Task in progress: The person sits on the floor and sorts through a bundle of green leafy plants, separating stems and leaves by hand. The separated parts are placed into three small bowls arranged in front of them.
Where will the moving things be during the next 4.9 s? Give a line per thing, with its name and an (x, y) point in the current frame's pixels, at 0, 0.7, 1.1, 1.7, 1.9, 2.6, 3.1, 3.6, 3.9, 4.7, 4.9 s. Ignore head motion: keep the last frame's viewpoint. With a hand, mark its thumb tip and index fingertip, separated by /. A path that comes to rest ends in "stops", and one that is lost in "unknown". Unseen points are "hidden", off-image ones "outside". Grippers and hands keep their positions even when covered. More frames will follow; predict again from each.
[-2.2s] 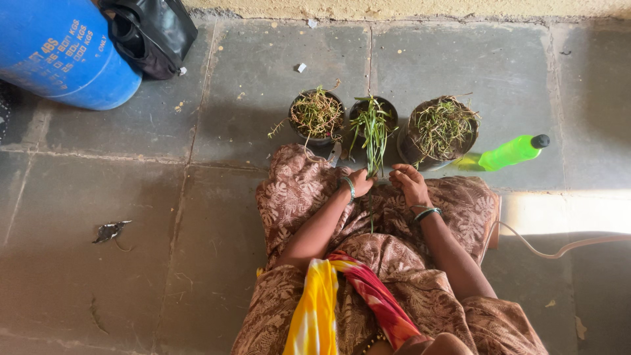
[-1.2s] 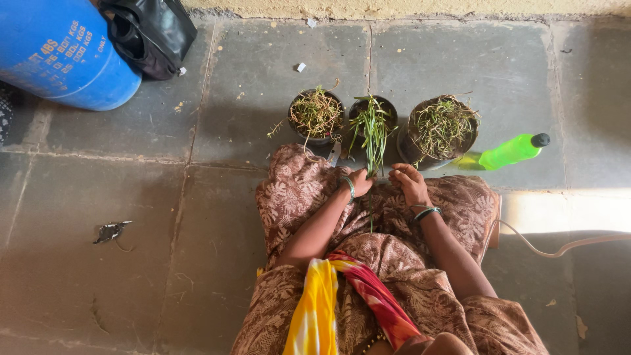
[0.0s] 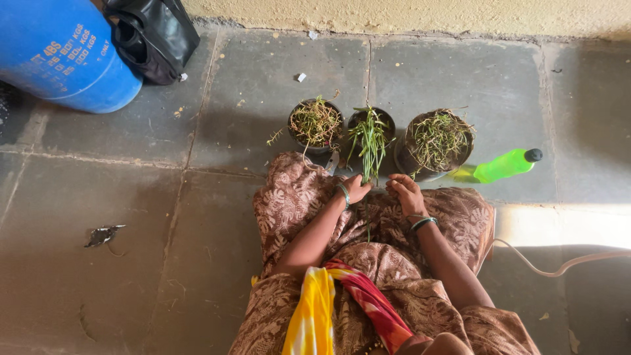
left hand: (372, 185)/(364, 183) (370, 173)/(359, 167) (351, 151)/(352, 154) (359, 141)/(363, 141) (358, 142)/(363, 145) (366, 155)/(373, 152) (373, 152)/(379, 150) (355, 140)/(372, 151) (364, 141)/(375, 154) (373, 152)/(374, 152) (370, 145)/(374, 151)
right hand: (393, 181)/(391, 176) (393, 181)/(391, 175) (394, 153)/(395, 132) (364, 150)/(352, 111) (366, 145)/(354, 130) (373, 184)/(365, 172) (364, 140)/(365, 110) (372, 125)/(372, 124) (369, 168)/(366, 159) (373, 138)/(369, 108) (370, 136)/(365, 116)

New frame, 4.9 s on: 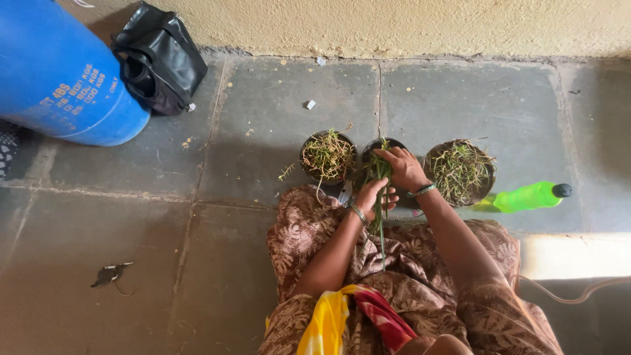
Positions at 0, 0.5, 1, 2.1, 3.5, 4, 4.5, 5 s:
left hand: (384, 179)/(388, 184) (383, 186)/(387, 194) (385, 192)/(386, 193) (383, 192)/(387, 196) (387, 193)/(389, 193) (389, 198)/(394, 192) (385, 197)/(389, 201) (387, 193)/(387, 194)
right hand: (383, 171)/(377, 151) (383, 215)/(376, 204) (399, 167)/(399, 159) (396, 184)/(398, 169) (375, 158)/(385, 147) (384, 183)/(383, 180) (383, 227)/(379, 222) (390, 189)/(391, 151)

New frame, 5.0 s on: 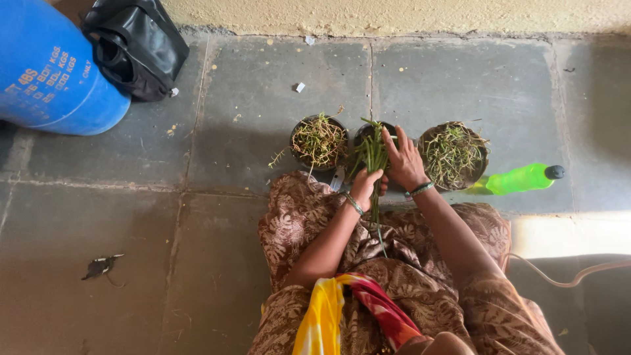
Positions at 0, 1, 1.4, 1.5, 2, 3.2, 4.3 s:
left hand: (381, 171)/(381, 172) (369, 148)/(384, 162) (379, 164)/(384, 161) (379, 164)/(384, 160) (381, 167)/(381, 168) (384, 177)/(392, 174) (386, 166)/(394, 172)
right hand: (384, 168)/(386, 128) (382, 170)/(378, 161) (374, 221)/(369, 201) (380, 226)/(377, 203) (387, 164)/(387, 128) (381, 210)/(375, 194) (390, 151)/(391, 145)

